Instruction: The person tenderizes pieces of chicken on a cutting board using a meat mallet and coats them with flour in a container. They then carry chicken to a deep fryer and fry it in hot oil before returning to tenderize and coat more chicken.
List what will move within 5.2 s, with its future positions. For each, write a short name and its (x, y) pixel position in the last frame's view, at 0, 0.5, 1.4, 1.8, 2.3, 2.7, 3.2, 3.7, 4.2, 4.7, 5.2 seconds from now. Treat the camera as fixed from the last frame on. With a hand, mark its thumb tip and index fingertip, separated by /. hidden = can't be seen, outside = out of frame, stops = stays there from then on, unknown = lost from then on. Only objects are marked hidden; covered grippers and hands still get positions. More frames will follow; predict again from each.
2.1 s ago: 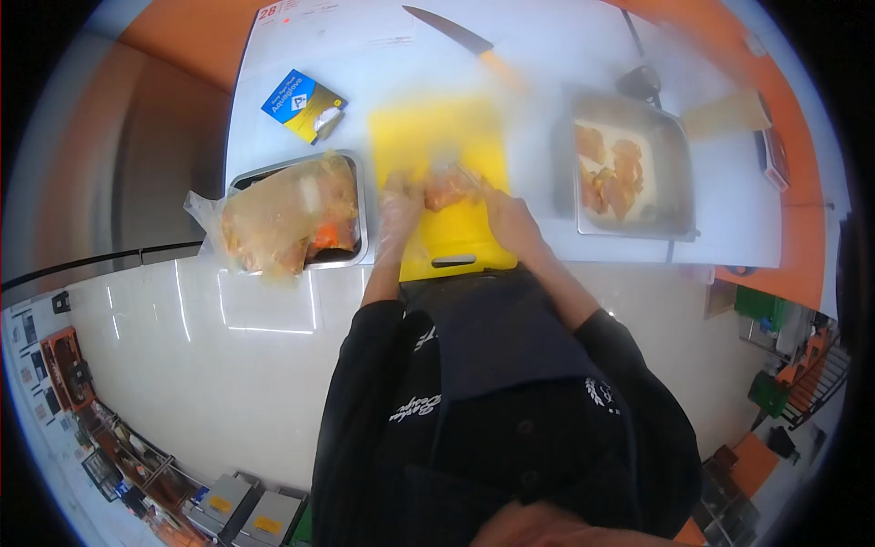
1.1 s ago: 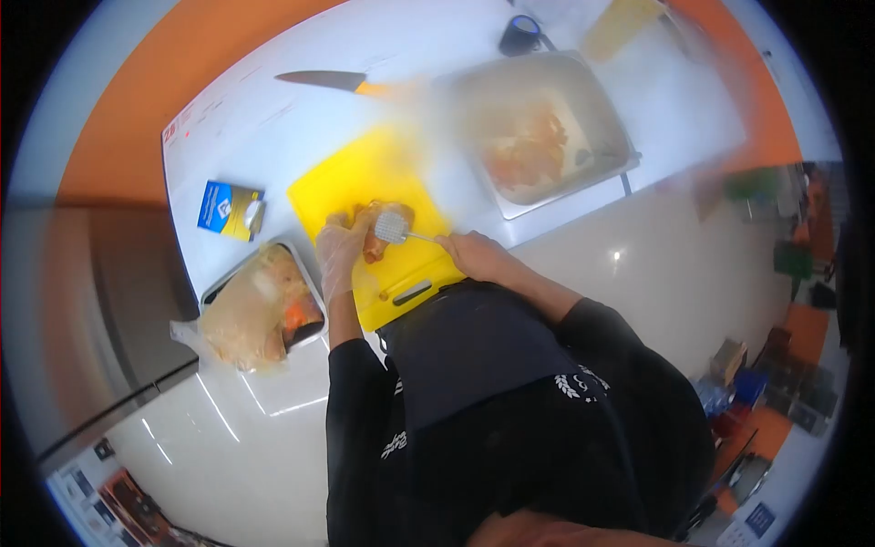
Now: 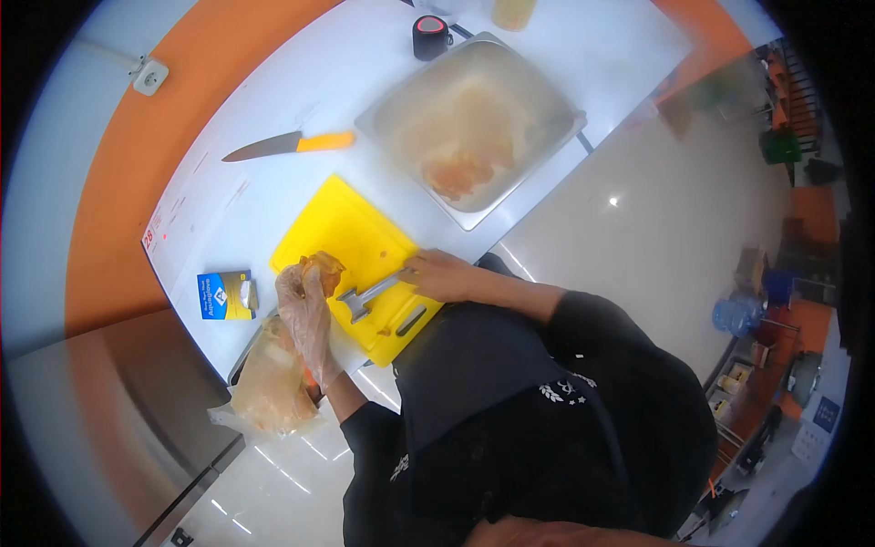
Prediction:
metal meat mallet: (373, 291) (392, 256) stops
raw chicken piece: (321, 272) (337, 258) (344, 254) (328, 272) (331, 268) (329, 275) (329, 274) (330, 265) (333, 225) (503, 87) (487, 95)
metal spoon: hidden hidden hidden hidden hidden hidden hidden hidden (507, 112) (506, 102) (506, 94)
left hand: (313, 271)/(305, 269) (327, 260)/(319, 260) (331, 251)/(325, 251) (316, 272)/(310, 271) (319, 264)/(313, 265) (317, 273)/(311, 271) (317, 270)/(309, 268) (318, 264)/(312, 264) (333, 212)/(324, 207) (490, 69)/(480, 53) (351, 147)/(330, 141)
right hand: (416, 290)/(408, 279) (572, 124)/(573, 124) (514, 108)/(518, 116) (526, 111)/(530, 111) (506, 117)/(510, 113) (520, 98)/(520, 97) (527, 101)/(529, 101) (537, 104)/(534, 102) (527, 115)/(527, 115) (563, 105)/(562, 107) (521, 104)/(523, 102)

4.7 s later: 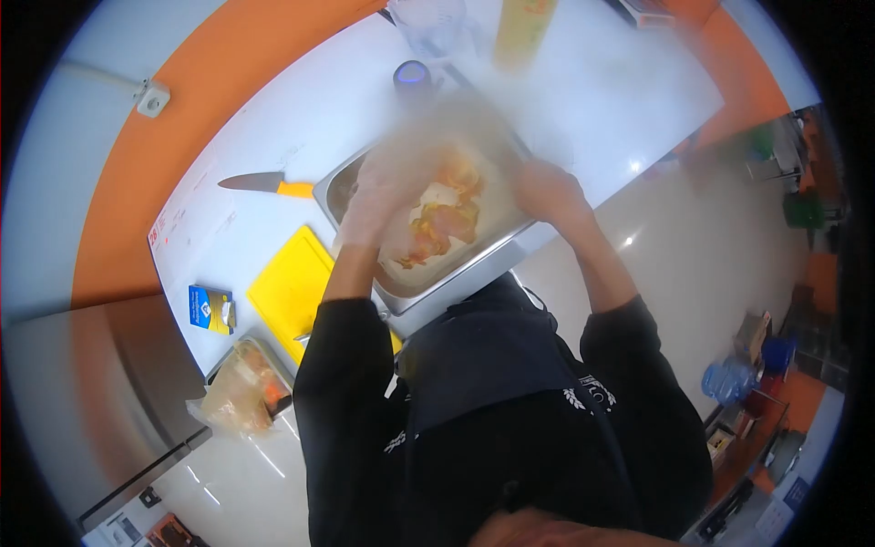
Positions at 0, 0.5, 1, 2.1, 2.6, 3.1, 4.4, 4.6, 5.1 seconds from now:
left hand: (431, 157)/(427, 133) (287, 238)/(273, 225) (277, 320)/(268, 315) (290, 314)/(283, 318) stops
right hand: (526, 190)/(527, 188) (489, 176)/(493, 173) (456, 189)/(465, 175) (478, 182)/(487, 182) (488, 176)/(492, 175) (477, 188)/(487, 187) (481, 182)/(487, 176) (466, 184)/(476, 179) (485, 173)/(491, 169)

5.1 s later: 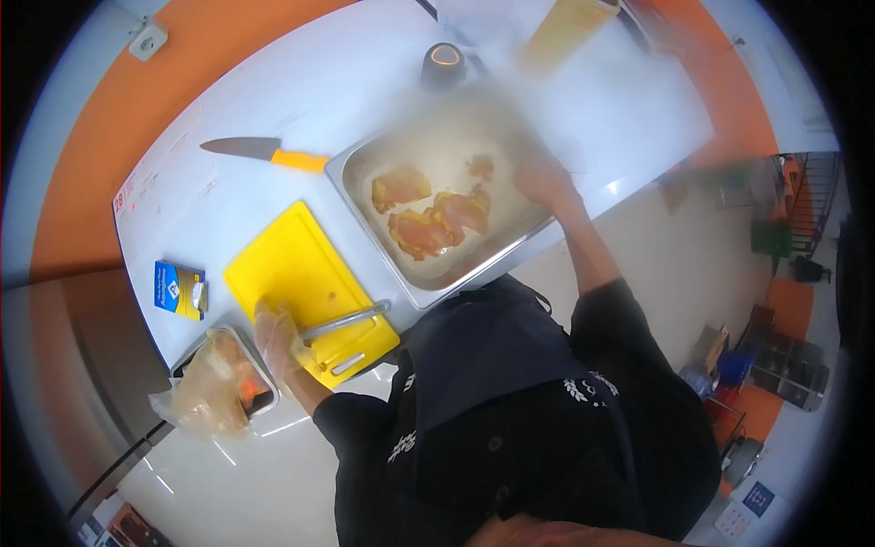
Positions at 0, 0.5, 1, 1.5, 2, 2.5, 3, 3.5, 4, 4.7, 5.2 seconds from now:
metal spoon: hidden hidden hidden (479, 178) (471, 167) (464, 163) (438, 168) (425, 203) (416, 204) (407, 223) (391, 211)
right hand: (512, 171)/(515, 168) (525, 188)/(526, 185) (519, 191)/(522, 186) (492, 189)/(495, 186) (485, 174)/(489, 182) (478, 170)/(481, 175) (456, 187)/(461, 182) (454, 204)/(461, 198) (443, 214)/(451, 207) (426, 235)/(446, 243) (426, 223)/(440, 233)

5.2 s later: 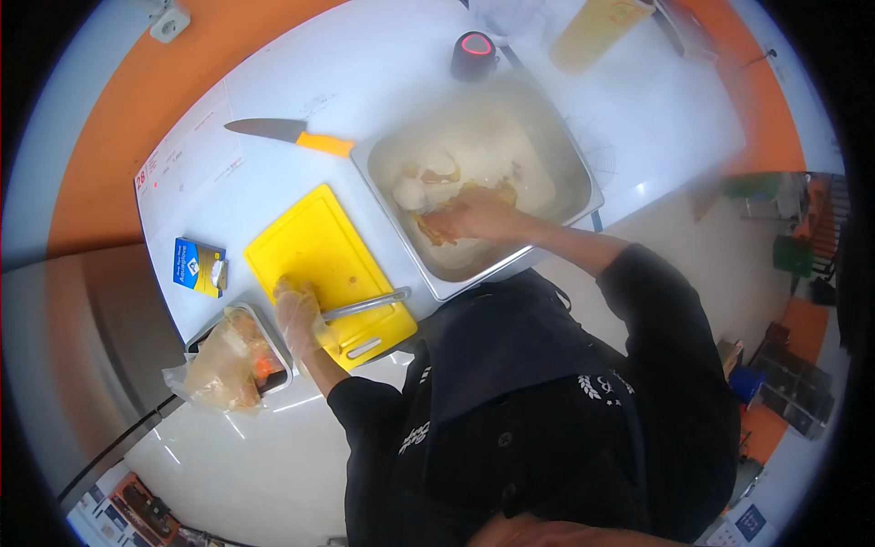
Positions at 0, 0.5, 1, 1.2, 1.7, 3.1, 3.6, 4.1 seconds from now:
metal spoon: (416, 200) (489, 168) (493, 174) (495, 176) (499, 181) (503, 157) (512, 161) (507, 177)
right hand: (450, 214)/(464, 224) (502, 174)/(510, 174) (489, 159)/(496, 156) (515, 169)/(521, 164) (509, 180)/(515, 178) (521, 167)/(522, 161) (522, 173)/(531, 163) (521, 181)/(528, 177)

